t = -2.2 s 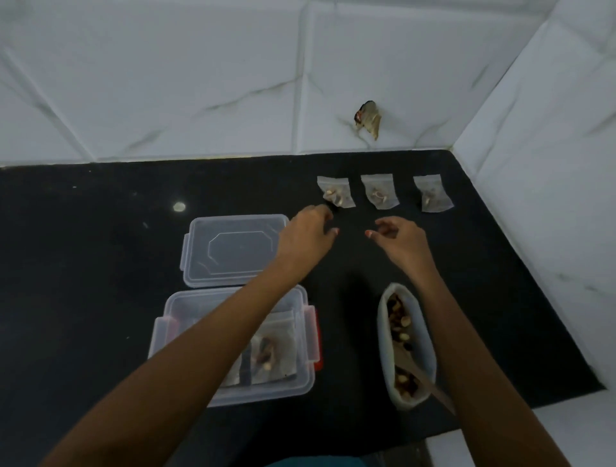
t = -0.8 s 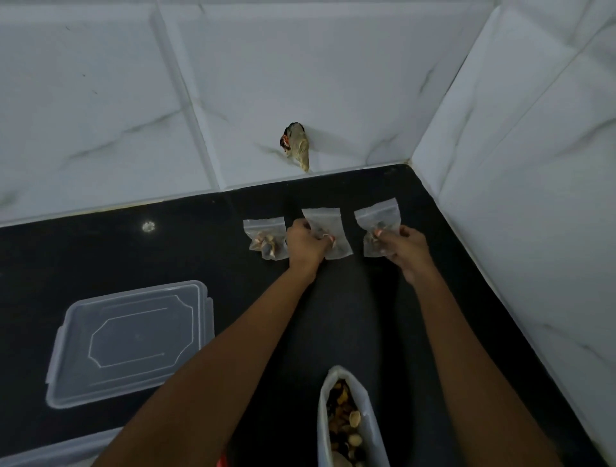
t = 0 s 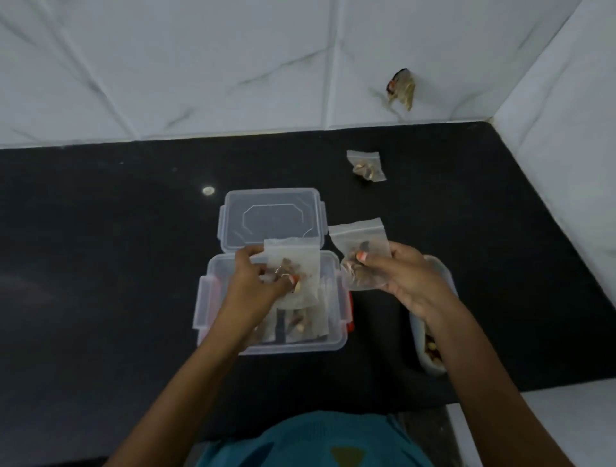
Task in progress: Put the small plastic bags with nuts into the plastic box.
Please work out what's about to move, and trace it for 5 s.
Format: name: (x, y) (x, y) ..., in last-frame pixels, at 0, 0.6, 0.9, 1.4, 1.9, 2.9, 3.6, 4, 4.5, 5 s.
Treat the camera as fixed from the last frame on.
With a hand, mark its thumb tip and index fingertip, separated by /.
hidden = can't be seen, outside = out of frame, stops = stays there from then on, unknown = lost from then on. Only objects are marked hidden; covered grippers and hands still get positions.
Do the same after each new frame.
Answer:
small zip bag of nuts: (366, 167) (366, 167) (366, 167) (366, 167) (366, 167) (361, 162) (332, 216) (295, 279) (282, 301) (285, 306)
small zip bag of nuts: (292, 272) (254, 304) (260, 305) (260, 308) (251, 318) stops
small zip bag of nuts: (360, 254) (297, 296) (298, 294) (297, 299) (312, 310) stops
left hand: (294, 273)/(268, 242) (253, 298)/(254, 281) (251, 305)/(251, 288) (249, 303)/(250, 281) (282, 271)/(282, 250) (301, 253)/(301, 254) (291, 254)/(296, 238) (284, 290)/(278, 276) (274, 315)/(268, 303) (266, 300)/(263, 293)
right hand: (356, 256)/(351, 246) (298, 295)/(298, 272) (299, 299)/(300, 280) (298, 303)/(307, 285) (311, 273)/(314, 256) (361, 165)/(364, 169) (329, 223)/(324, 220) (291, 289)/(289, 282) (283, 298)/(296, 290) (282, 292)/(300, 278)

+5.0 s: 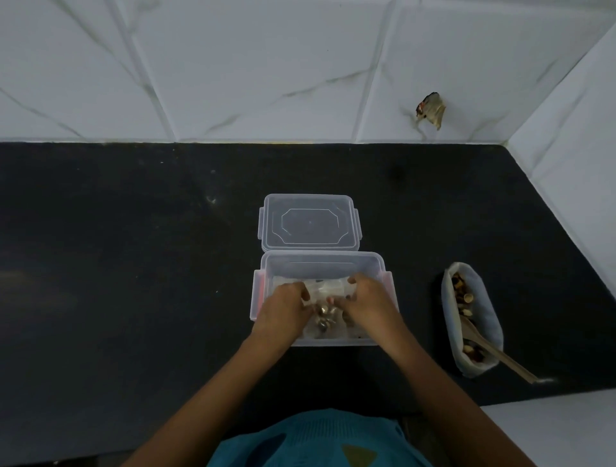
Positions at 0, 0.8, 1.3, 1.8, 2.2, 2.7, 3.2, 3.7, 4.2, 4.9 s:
clear plastic lid: (309, 222) (310, 224) (317, 209) (328, 244) (326, 294) stops
left hand: (313, 297)/(308, 291) (273, 226)/(260, 223) (269, 210)/(261, 200) (266, 242)/(256, 228) (263, 293)/(253, 277) (267, 287)/(240, 271) (267, 262)/(261, 260) (265, 293)/(251, 279) (269, 315)/(249, 279) (340, 286)/(323, 250)
right hand: (328, 291)/(342, 279) (350, 221)/(358, 228) (364, 211)/(370, 216) (388, 243)/(391, 243) (384, 288)/(392, 286) (389, 269)/(398, 264) (375, 261)/(377, 263) (383, 294)/(393, 276) (381, 304)/(392, 274) (359, 270)/(362, 246)

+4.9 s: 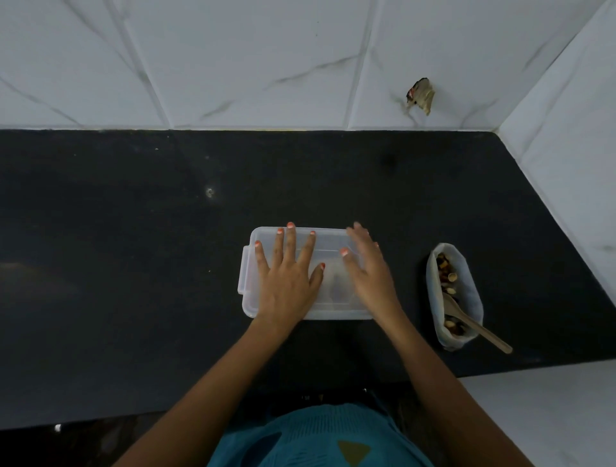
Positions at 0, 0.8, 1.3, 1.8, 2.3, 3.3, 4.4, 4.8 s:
clear plastic lid: (312, 272) (310, 273) (311, 274) (313, 273) (312, 273) (312, 273) (298, 155) (297, 151)
clear plastic box with red latches: (312, 281) (311, 281) (312, 282) (314, 280) (313, 280) (312, 281) (299, 172) (298, 169)
left hand: (324, 261)/(310, 229) (346, 277)/(331, 231) (328, 257)/(319, 231) (237, 262)/(248, 269) (251, 267)/(238, 251) (258, 267)/(250, 255) (256, 150)/(250, 153) (261, 150)/(234, 136)
right hand: (344, 247)/(348, 225) (364, 258)/(367, 255) (355, 254)/(378, 224) (272, 264)/(292, 225) (272, 264)/(292, 224) (355, 263)/(373, 243) (334, 143)/(341, 138) (340, 145)/(356, 134)

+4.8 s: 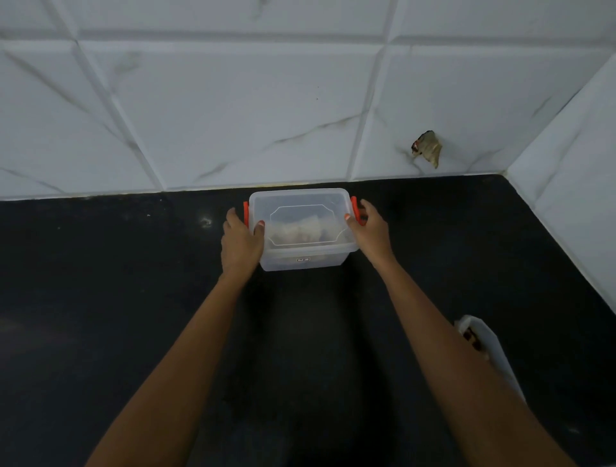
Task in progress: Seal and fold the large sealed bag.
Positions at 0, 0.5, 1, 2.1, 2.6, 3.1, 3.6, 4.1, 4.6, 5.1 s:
wooden spoon: (524, 436) (524, 436) (514, 421) (492, 320) (407, 236) (391, 231) stops
large zip bag of mixed nuts: (489, 350) (489, 350) (457, 359) (449, 366) (456, 399) (459, 418) (454, 379) (445, 364) (439, 354) (411, 342)
left hand: (262, 222)/(232, 207) (367, 305)/(346, 267) (493, 391)/(466, 340) (475, 385)/(453, 349) (474, 376)/(453, 352) (475, 375)/(454, 350) (473, 375)/(453, 351) (485, 327)/(470, 305) (467, 319)/(459, 309) (403, 363)/(399, 359)
right hand: (348, 213)/(363, 197) (415, 298)/(414, 282) (518, 419)/(521, 398) (499, 336)/(500, 331) (402, 239)/(404, 243) (385, 235)/(391, 241) (438, 266)/(437, 268) (525, 410)/(530, 411) (520, 428)/(518, 423) (512, 372)/(500, 368)

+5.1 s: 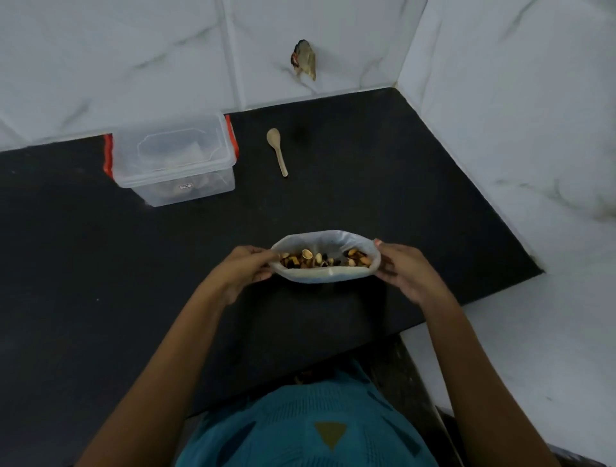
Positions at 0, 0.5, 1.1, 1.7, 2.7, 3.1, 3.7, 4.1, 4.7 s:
large zip bag of mixed nuts: (325, 257) (323, 270) (323, 258) (322, 256) (329, 241) (326, 243) (330, 249) (333, 250) (326, 249)
left hand: (280, 256)/(281, 256) (279, 275)/(284, 272) (268, 254)/(269, 250) (264, 240)/(270, 240) (266, 235)/(280, 243) (276, 240)/(281, 240) (270, 240)/(281, 234) (274, 232)/(280, 236) (256, 222)/(266, 226)
right hand: (373, 244)/(367, 246) (356, 260)/(359, 258) (373, 252)/(372, 245) (370, 247)/(364, 239) (386, 229)/(377, 231) (372, 242)/(368, 232) (379, 242)/(378, 230) (386, 235)/(376, 235) (385, 239)/(382, 229)

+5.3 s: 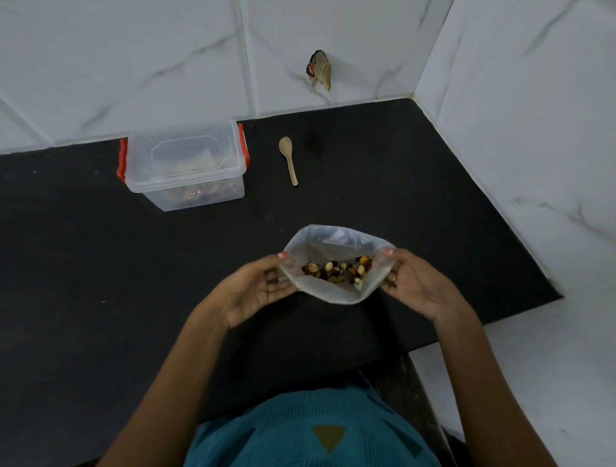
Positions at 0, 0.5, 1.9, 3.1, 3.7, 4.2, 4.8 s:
large zip bag of mixed nuts: (338, 265) (337, 258) (333, 261) (345, 259) (340, 256) (343, 259) (344, 251)
left hand: (288, 257)/(297, 258) (284, 247)/(294, 246) (265, 224)/(277, 233) (293, 247)/(305, 259) (292, 243)/(294, 238) (277, 233)/(297, 230) (273, 217)/(283, 221)
right hand: (380, 252)/(372, 247) (398, 247)/(386, 235) (399, 240)/(393, 236) (398, 237)/(381, 239) (389, 256)/(383, 242) (416, 238)/(409, 231) (421, 229)/(413, 227)

